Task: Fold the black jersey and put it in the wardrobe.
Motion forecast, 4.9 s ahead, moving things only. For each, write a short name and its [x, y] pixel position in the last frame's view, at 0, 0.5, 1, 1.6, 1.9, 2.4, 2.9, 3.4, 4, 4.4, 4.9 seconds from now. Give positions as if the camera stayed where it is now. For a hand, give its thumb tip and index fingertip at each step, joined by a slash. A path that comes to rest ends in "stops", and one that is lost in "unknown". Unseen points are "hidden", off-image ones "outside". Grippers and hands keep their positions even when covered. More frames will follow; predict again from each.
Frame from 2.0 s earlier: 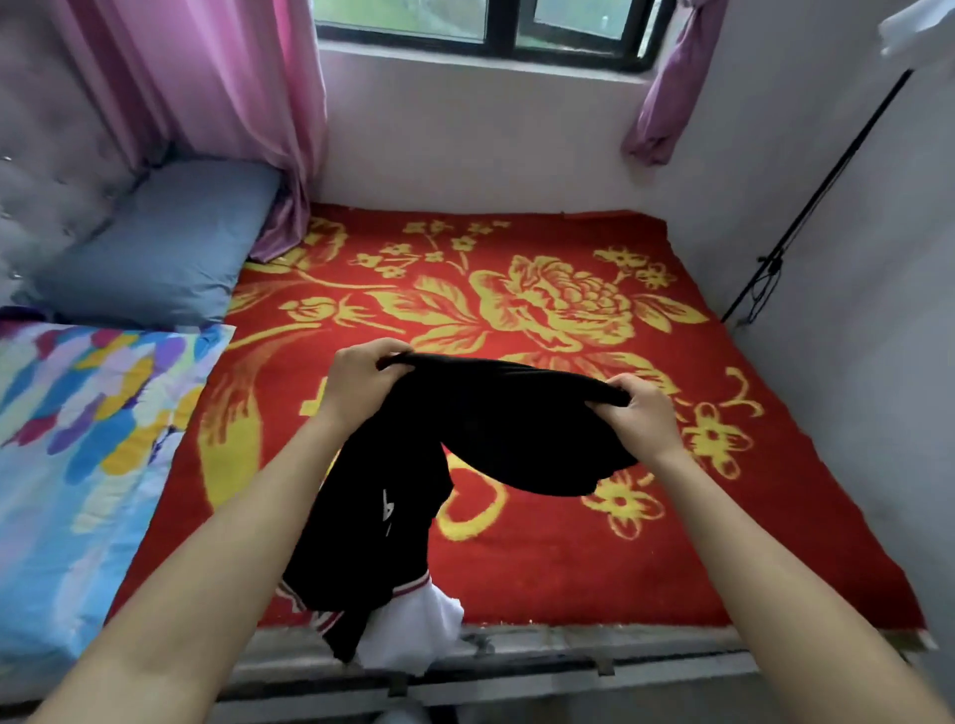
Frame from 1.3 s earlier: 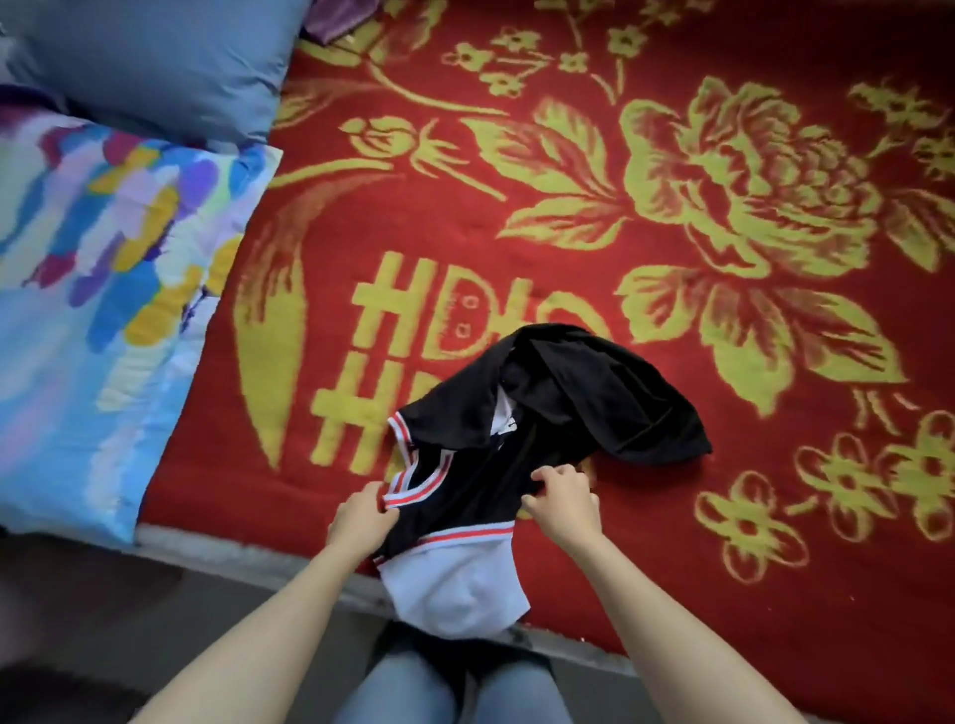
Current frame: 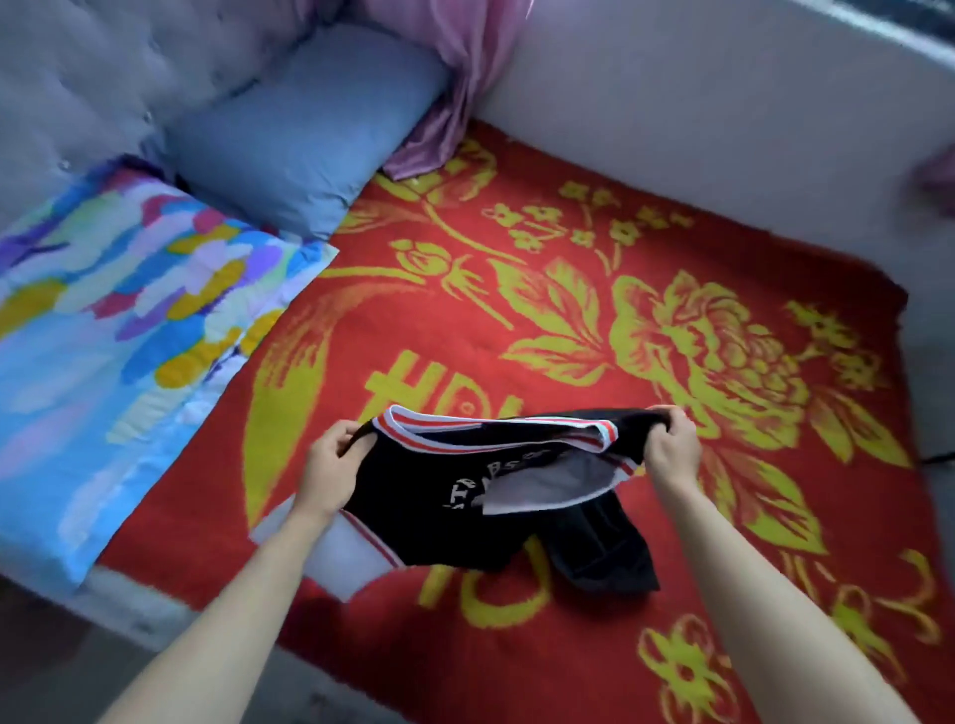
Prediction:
black number 23 jersey with white sleeves: [485, 500] [566, 432] [552, 436] [529, 512] [555, 412] [542, 422] [531, 433] [540, 434] [532, 475] [528, 505] [517, 538]
left hand: [372, 435]/[375, 439] [435, 131]/[440, 123] [372, 180]/[373, 170] [464, 368]/[462, 366] [548, 293]/[528, 250] [444, 473]/[421, 436] [401, 466]/[366, 442] [377, 441]/[380, 454] [358, 542]/[360, 550] [319, 575]/[307, 600] [301, 628]/[281, 628]
right hand: [661, 430]/[646, 418] outside outside [749, 509]/[729, 511] [723, 388]/[741, 370] [601, 533]/[617, 522] [584, 543]/[593, 535] [651, 524]/[651, 523] [604, 647]/[609, 647] [647, 693]/outside outside

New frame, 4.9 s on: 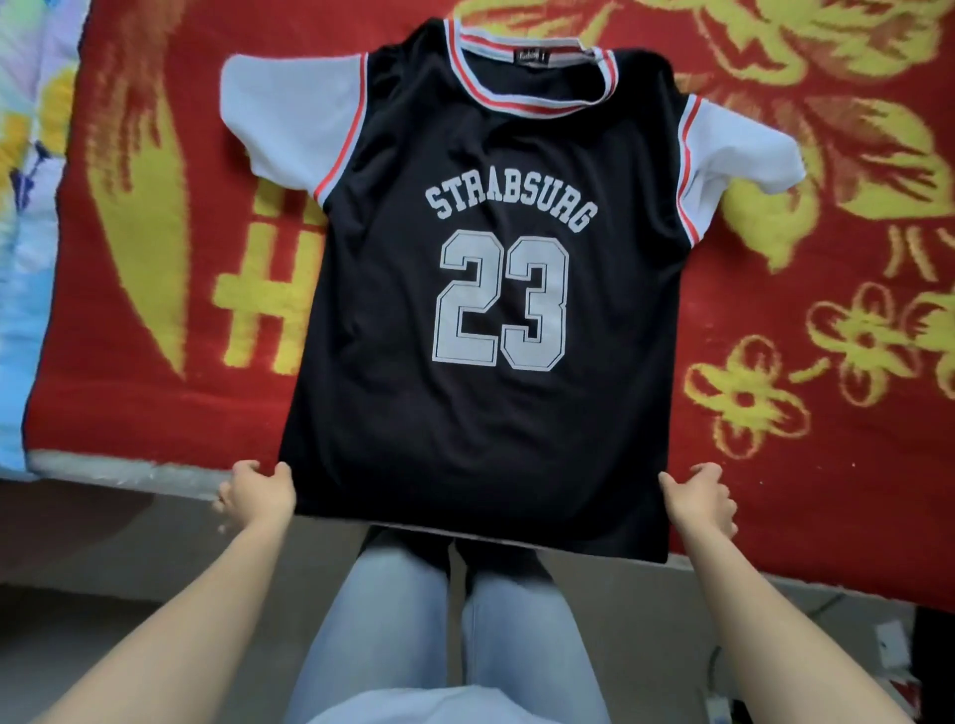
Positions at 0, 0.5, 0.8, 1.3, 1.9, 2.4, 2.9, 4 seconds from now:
black number 23 jersey with white sleeves: [495, 306] [495, 306] [506, 291] [508, 281] [505, 276] [505, 284] stops
left hand: [276, 467]/[257, 472] [393, 298]/[369, 275] [464, 272]/[457, 216] [465, 288]/[473, 232] [474, 287]/[475, 232] [473, 285]/[475, 232] [380, 210]/[377, 184] [436, 271]/[457, 224]
right hand: [668, 474]/[695, 478] [700, 286]/[708, 291] [691, 230]/[689, 245] [748, 247]/[754, 250] [585, 258]/[585, 209] [601, 283]/[616, 242] [534, 258]/[548, 220] [535, 244]/[542, 225]

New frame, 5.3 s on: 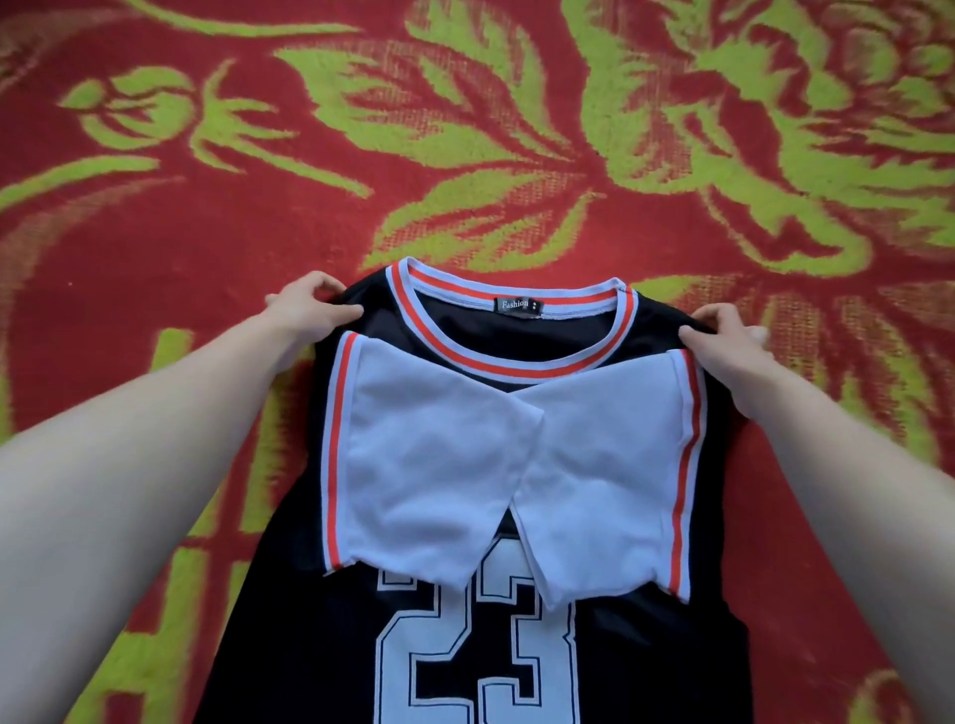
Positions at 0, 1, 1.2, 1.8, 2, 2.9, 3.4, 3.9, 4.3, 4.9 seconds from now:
black number 23 jersey with white sleeves: [500, 560] outside outside [473, 723] [473, 723] outside outside outside outside outside
left hand: [360, 306]/[347, 301] [201, 581]/[189, 590] [190, 685]/[226, 663] [331, 588]/[334, 518] [359, 549]/[325, 472] [238, 612]/[257, 570] outside [289, 709]/[280, 647] outside outside
right hand: [681, 328]/[685, 326] [785, 597]/[742, 546] [728, 690]/[706, 665] [632, 628]/[643, 551] [614, 590]/[642, 508] [770, 667]/[762, 627] outside outside/[708, 685] outside outside

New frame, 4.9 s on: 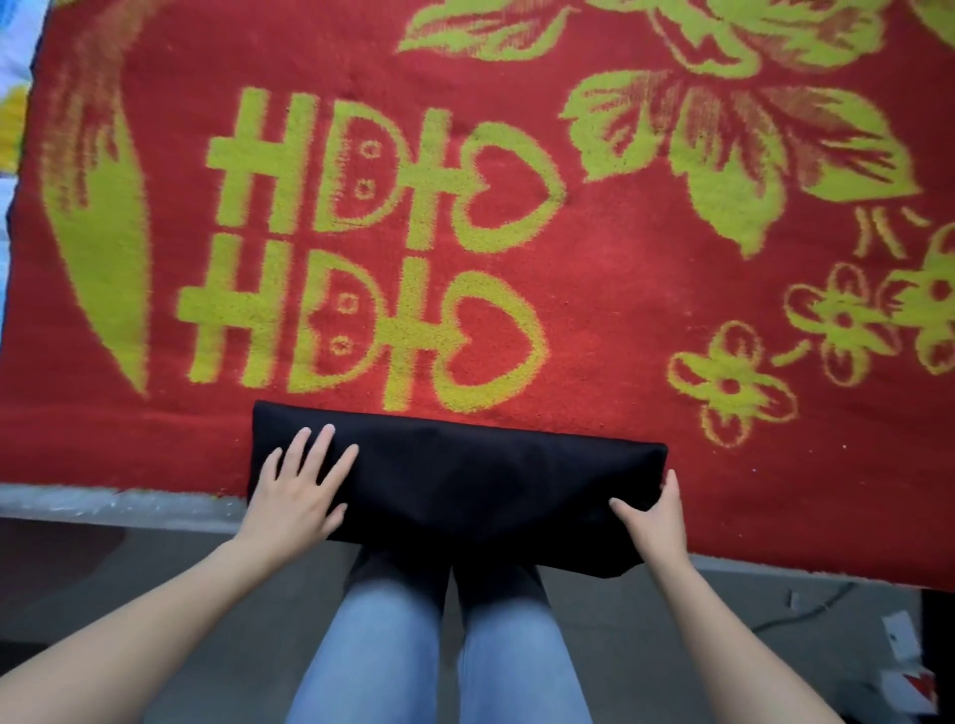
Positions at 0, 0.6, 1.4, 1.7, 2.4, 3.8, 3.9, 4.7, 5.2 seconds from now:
black number 23 jersey with white sleeves: [460, 485] [540, 423] [427, 456] [425, 456] [422, 450] outside outside outside outside
left hand: [329, 515]/[326, 465] [369, 522]/[387, 462] [356, 462]/[346, 444] [320, 442]/[291, 414] [427, 536]/[413, 440] outside outside outside outside
right hand: [610, 501]/[655, 471] [707, 381]/[726, 375] [432, 500]/[421, 453] [437, 479]/[445, 421] [512, 488]/[463, 431] outside outside outside outside

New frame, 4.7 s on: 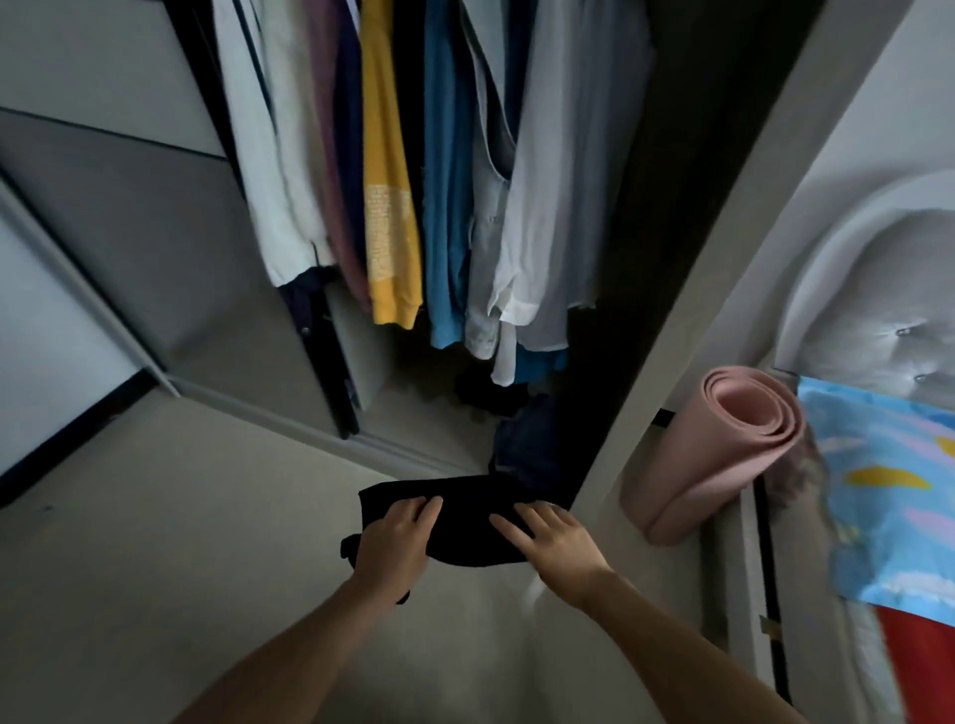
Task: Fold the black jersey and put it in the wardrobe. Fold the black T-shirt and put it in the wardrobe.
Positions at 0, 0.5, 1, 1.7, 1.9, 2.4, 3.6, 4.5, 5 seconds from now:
black number 23 jersey with white sleeves: [452, 519] [416, 444] [427, 444] [462, 424] [460, 426] [462, 427] hidden hidden hidden
left hand: [412, 588]/[432, 530] [385, 480]/[401, 446] [403, 450]/[415, 442] [433, 444]/[440, 431] [423, 444]/[426, 434] [429, 449]/[433, 440] [221, 441]/[203, 435] outside unknown
right hand: [557, 598]/[507, 540] [485, 493]/[453, 453] [462, 482]/[453, 457] [468, 453]/[473, 435] [472, 454]/[475, 433] [467, 457]/[466, 438] [311, 376]/[296, 355] outside unknown

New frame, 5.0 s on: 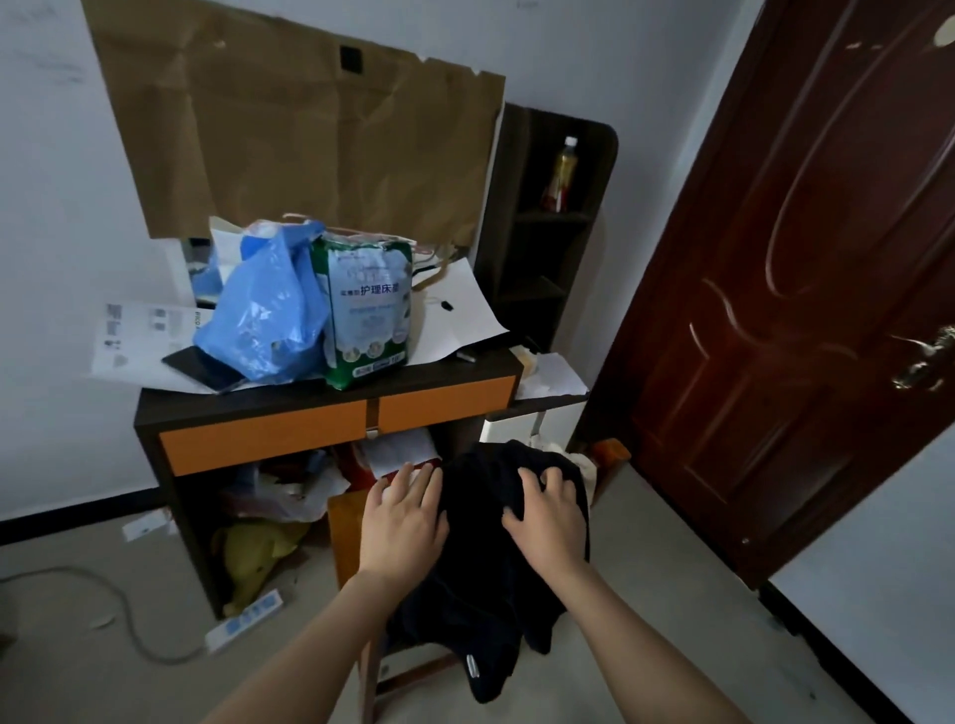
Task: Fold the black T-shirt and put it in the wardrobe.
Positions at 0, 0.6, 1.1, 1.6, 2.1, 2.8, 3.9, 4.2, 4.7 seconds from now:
black T-shirt: [480, 555] [484, 559] [527, 517] [545, 477] [586, 466] [480, 499] hidden hidden hidden
left hand: [439, 530]/[430, 489] [443, 502]/[428, 484] [439, 504]/[426, 505] [444, 509]/[423, 514] [434, 498]/[427, 475] [448, 588]/[367, 501] unknown
right hand: [503, 503]/[522, 464] [535, 469]/[536, 481] [595, 348]/[585, 347] [645, 269]/[638, 267] [697, 187]/[707, 182] [422, 23]/[458, 57] unknown

